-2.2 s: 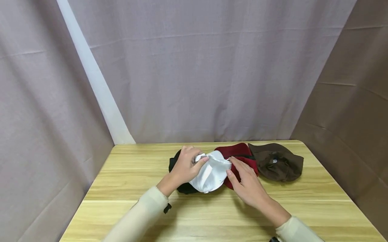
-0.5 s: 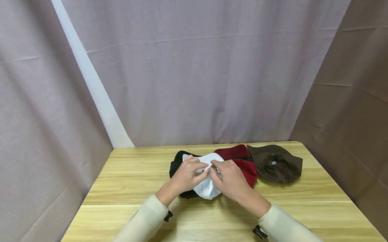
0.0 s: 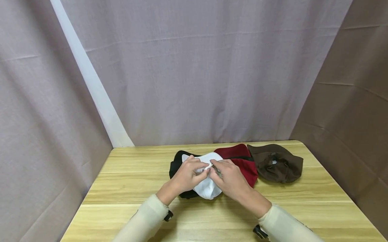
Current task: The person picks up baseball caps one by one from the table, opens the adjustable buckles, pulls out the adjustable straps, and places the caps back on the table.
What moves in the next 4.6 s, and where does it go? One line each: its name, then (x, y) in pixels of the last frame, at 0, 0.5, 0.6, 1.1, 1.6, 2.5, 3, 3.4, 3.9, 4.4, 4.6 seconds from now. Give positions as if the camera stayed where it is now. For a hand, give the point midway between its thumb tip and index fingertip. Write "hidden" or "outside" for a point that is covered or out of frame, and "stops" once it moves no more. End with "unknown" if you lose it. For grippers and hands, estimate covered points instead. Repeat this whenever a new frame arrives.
right hand: (217, 164) (219, 164) (219, 165) (216, 167) (216, 167) (211, 170) stops

